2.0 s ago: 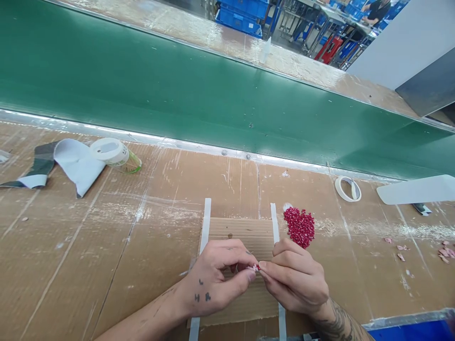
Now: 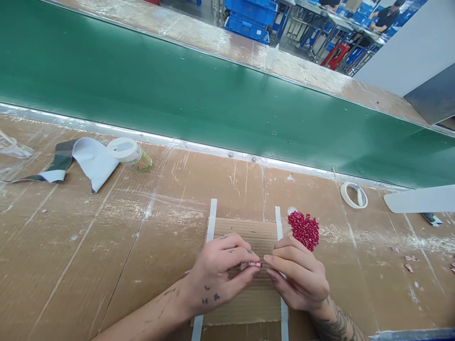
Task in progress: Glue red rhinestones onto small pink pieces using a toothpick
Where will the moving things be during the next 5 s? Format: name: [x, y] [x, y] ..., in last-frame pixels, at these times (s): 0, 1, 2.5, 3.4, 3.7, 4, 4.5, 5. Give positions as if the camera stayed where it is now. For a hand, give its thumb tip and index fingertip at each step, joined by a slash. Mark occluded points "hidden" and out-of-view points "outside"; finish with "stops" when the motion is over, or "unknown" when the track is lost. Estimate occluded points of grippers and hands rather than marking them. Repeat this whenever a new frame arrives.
small pink piece: [255, 264] [256, 272] [260, 280] [258, 270] [254, 263] [276, 259] [399, 265] [397, 255]
left hand: [255, 262]/[260, 267] [257, 269]/[259, 278] [258, 283]/[260, 294] [258, 271]/[261, 281] [253, 261]/[262, 271] [253, 262]/[259, 261] [250, 253]/[246, 250] [253, 254]/[247, 255]
right hand: [273, 266]/[263, 261] [267, 269]/[259, 274] [267, 282]/[260, 282] [269, 275]/[259, 271] [260, 269]/[257, 266] [279, 261]/[276, 260] [395, 254]/[398, 263] [394, 251]/[397, 258]

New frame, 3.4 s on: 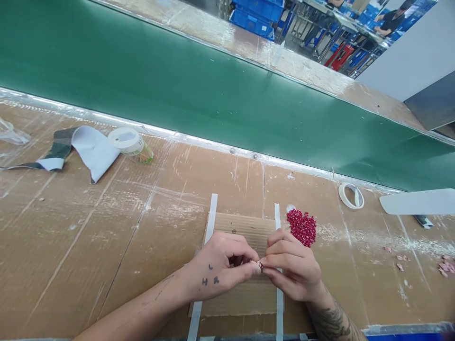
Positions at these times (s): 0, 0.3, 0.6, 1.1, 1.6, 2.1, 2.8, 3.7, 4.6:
small pink piece: [258, 264] [254, 257] [275, 254] [391, 265] [389, 256] hidden hidden hidden hidden
pile of red rhinestones: [301, 226] [301, 226] [301, 226] [301, 226] [301, 226] [301, 226] [287, 221] [297, 226] [295, 225]
left hand: [257, 265]/[260, 275] [253, 256]/[261, 265] [252, 256]/[258, 256] [250, 248]/[246, 245] [253, 249]/[246, 250] [247, 243]/[243, 248] [245, 239]/[240, 244] stops
right hand: [268, 269]/[259, 265] [260, 263]/[257, 260] [278, 256]/[275, 255] [387, 255]/[390, 263] [387, 252]/[389, 259] [328, 259]/[335, 233] [272, 231]/[285, 201] [272, 247]/[290, 214] [281, 242]/[300, 214]

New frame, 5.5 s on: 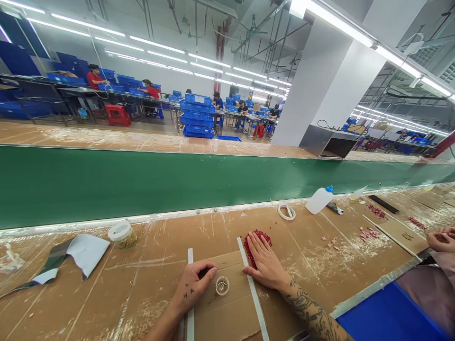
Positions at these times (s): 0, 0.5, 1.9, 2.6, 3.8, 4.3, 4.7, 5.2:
left hand: [215, 267]/[215, 278] [214, 266]/[214, 277] [215, 267]/[215, 277] [214, 266]/[215, 276] [219, 267]/[222, 264] [212, 265]/[215, 275] stops
right hand: [241, 269]/[245, 236] [245, 276]/[250, 240] [255, 285]/[256, 250] [246, 283]/[243, 284] unknown

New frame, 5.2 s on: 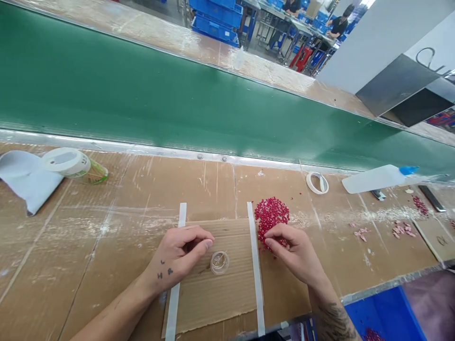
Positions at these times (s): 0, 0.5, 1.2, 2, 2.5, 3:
right hand: [267, 238]/[265, 243] [263, 247]/[263, 254] [265, 247]/[266, 256] [255, 245]/[254, 252] [251, 246]/[253, 256] [252, 242]/[255, 256]

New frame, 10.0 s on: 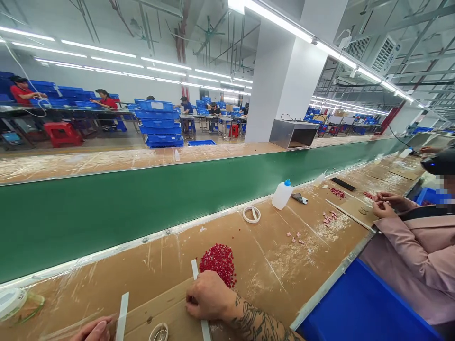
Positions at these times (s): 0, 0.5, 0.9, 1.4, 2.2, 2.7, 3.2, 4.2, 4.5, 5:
right hand: [187, 308]/[192, 304] [191, 304]/[194, 307] [194, 299]/[195, 308] [197, 286]/[193, 295] unknown

